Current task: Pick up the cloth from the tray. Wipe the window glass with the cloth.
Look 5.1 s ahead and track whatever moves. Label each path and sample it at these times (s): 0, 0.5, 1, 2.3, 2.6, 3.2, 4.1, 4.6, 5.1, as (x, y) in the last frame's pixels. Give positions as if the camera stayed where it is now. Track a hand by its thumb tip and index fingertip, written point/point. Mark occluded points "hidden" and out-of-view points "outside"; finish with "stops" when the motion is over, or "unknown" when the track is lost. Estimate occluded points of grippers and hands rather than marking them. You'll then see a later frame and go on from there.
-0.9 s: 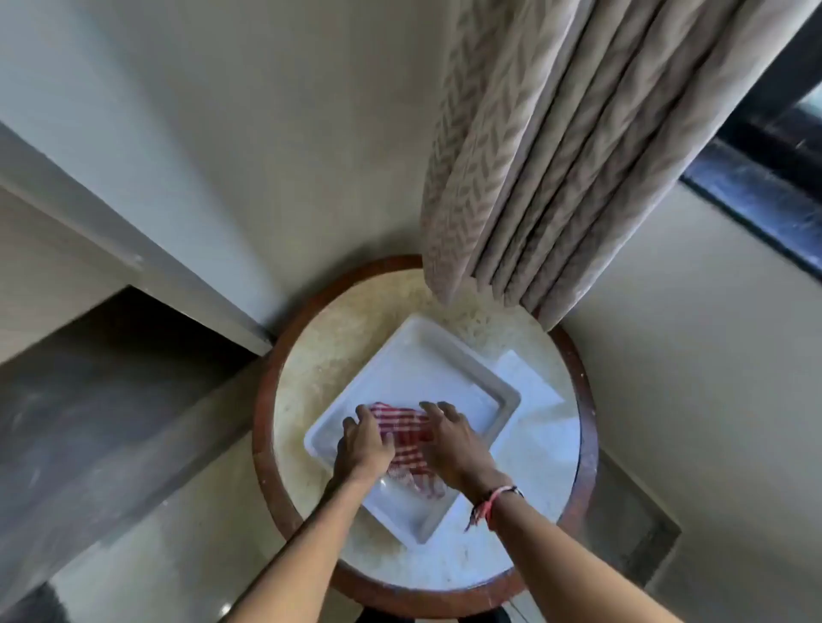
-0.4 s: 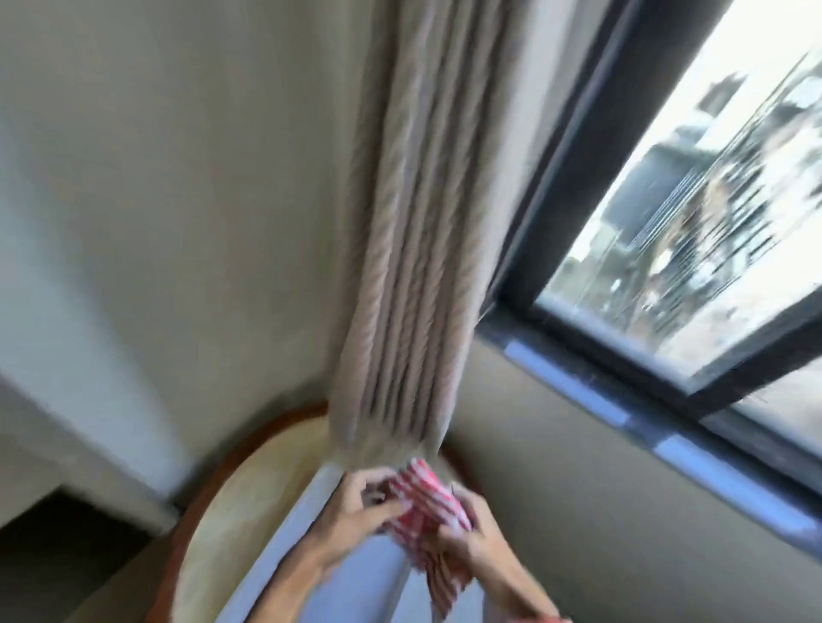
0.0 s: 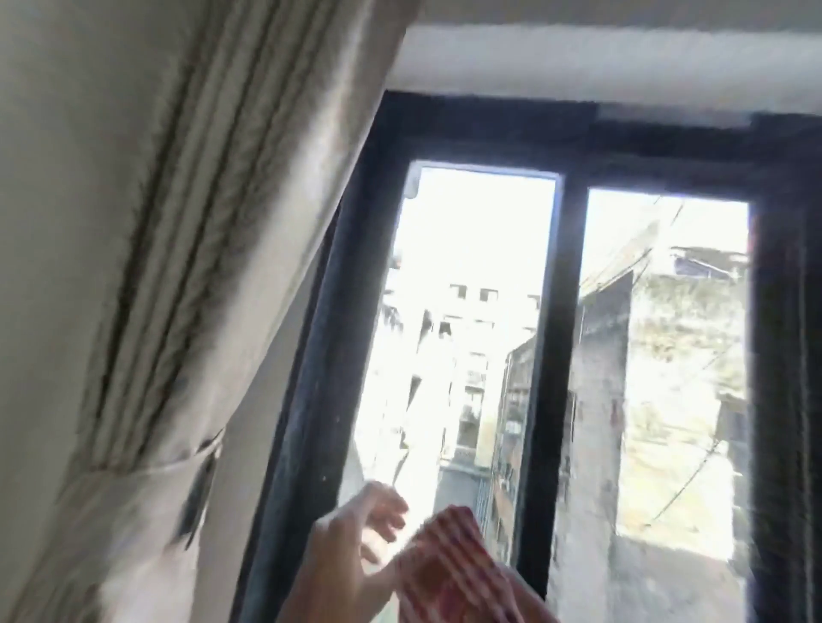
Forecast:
red and white checked cloth: (456, 568) (553, 316) (483, 359) (449, 387) (492, 288) (495, 309) (510, 388) (751, 403) (687, 402)
left hand: (442, 557)/(413, 524) (394, 360)/(387, 327) (382, 367)/(383, 330) (382, 366)/(384, 326) (384, 369)/(383, 331) (380, 364)/(377, 326) (440, 363)/(424, 322) (568, 375)/(570, 336) (567, 379)/(567, 337)
right hand: outside (534, 321)/(532, 289) (451, 368)/(437, 342) (394, 396)/(385, 386) (462, 277)/(453, 260) (466, 308)/(465, 279) (498, 397)/(473, 363) (719, 385)/(724, 361) (647, 391)/(656, 362)

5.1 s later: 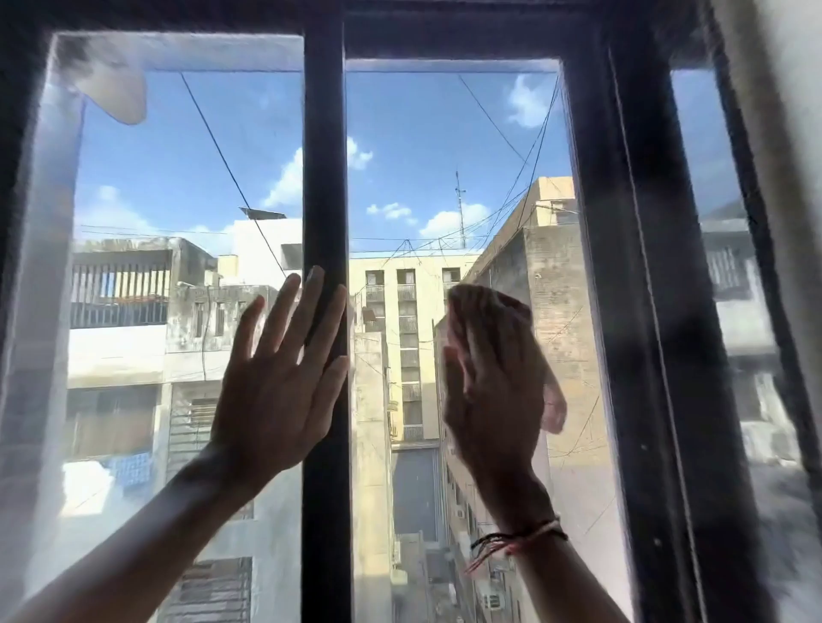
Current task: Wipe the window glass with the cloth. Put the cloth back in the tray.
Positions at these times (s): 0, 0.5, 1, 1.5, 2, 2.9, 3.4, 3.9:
red and white checked cloth: (506, 344) (567, 359) (500, 385) (477, 349) (501, 371) (478, 402) outside hidden
left hand: (338, 351)/(332, 287) (335, 354)/(328, 290) (338, 352)/(328, 289) (340, 353)/(329, 290) (335, 355)/(326, 290) (364, 369)/(350, 303) unknown
right hand: (453, 342)/(464, 298) (514, 351)/(520, 305) (456, 400)/(448, 350) (435, 360)/(428, 311) (458, 380)/(453, 330) (450, 405)/(430, 379) outside unknown

